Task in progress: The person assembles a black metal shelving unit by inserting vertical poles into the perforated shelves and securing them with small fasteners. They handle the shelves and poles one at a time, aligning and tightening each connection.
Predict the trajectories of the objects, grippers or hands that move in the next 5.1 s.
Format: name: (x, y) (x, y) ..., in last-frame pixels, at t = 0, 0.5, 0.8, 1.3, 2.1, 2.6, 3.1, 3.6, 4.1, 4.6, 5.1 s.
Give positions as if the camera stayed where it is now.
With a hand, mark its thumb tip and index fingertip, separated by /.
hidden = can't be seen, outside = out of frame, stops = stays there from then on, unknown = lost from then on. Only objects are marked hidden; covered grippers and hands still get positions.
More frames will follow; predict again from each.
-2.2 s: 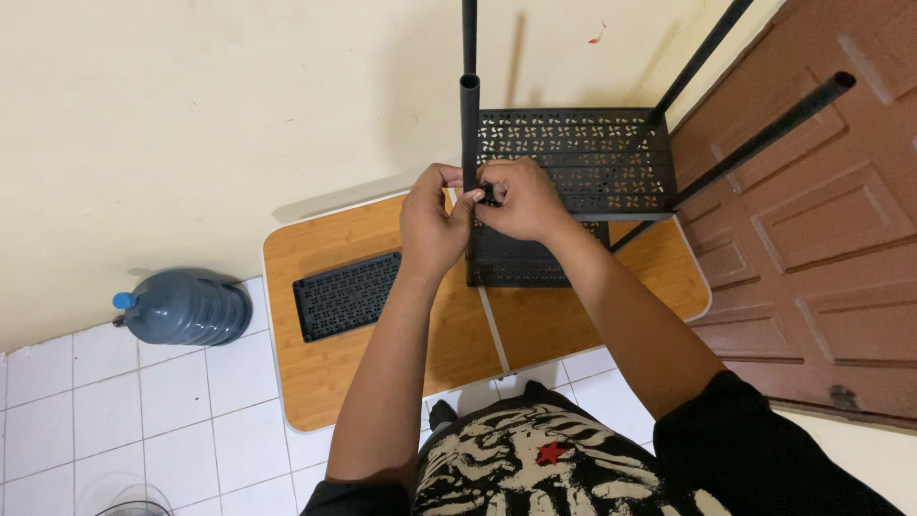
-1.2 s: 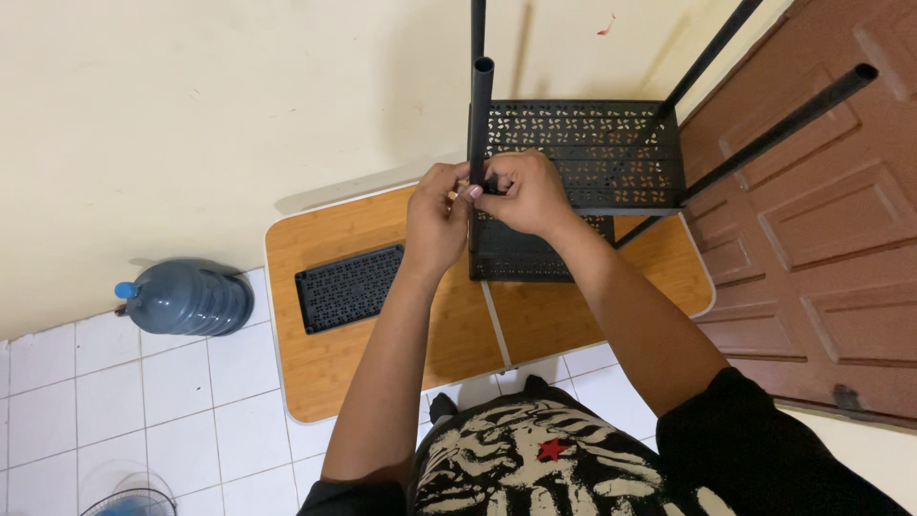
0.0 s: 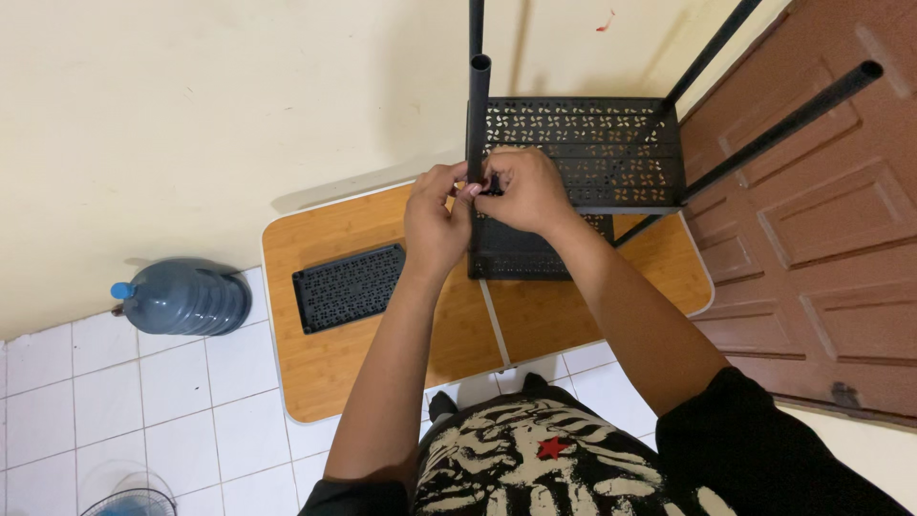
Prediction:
left hand: (477, 187)/(473, 166) (482, 187)/(468, 174) (482, 185)/(464, 177) (478, 186)/(464, 144) (484, 189)/(480, 165) (486, 185)/(472, 172) (488, 182)/(468, 175) (488, 183)/(464, 176) (479, 183)/(478, 161) (484, 183)/(474, 169) (490, 183)/(473, 171)
right hand: (473, 197)/(490, 188) (473, 198)/(471, 184) (475, 200)/(468, 184) (472, 196)/(480, 182) (475, 199)/(485, 189) (476, 200)/(480, 185) (481, 198)/(477, 184) (479, 197)/(483, 185) stops

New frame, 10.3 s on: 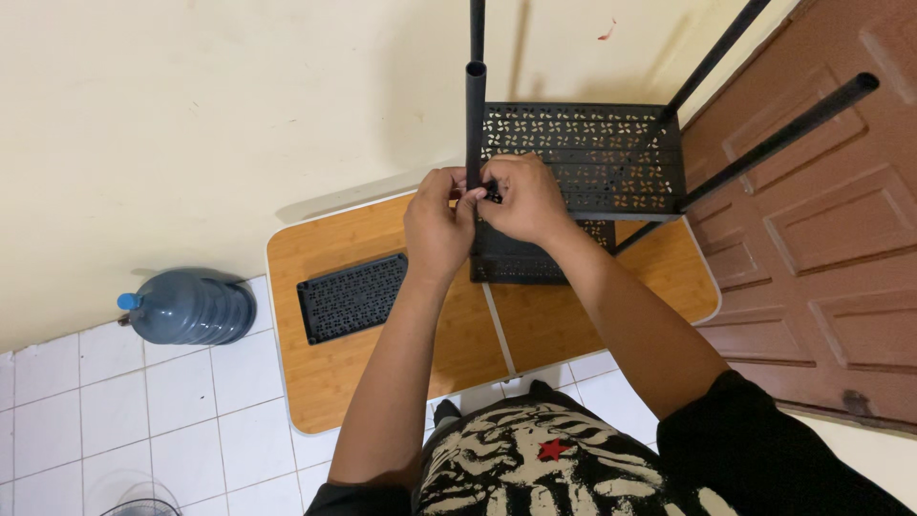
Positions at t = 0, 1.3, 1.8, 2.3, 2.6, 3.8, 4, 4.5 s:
left hand: (480, 188)/(470, 178) (472, 193)/(460, 155) (475, 190)/(468, 175) (481, 186)/(465, 181) (482, 187)/(459, 183) (478, 183)/(465, 176) (481, 186)/(466, 175) (475, 187)/(474, 173)

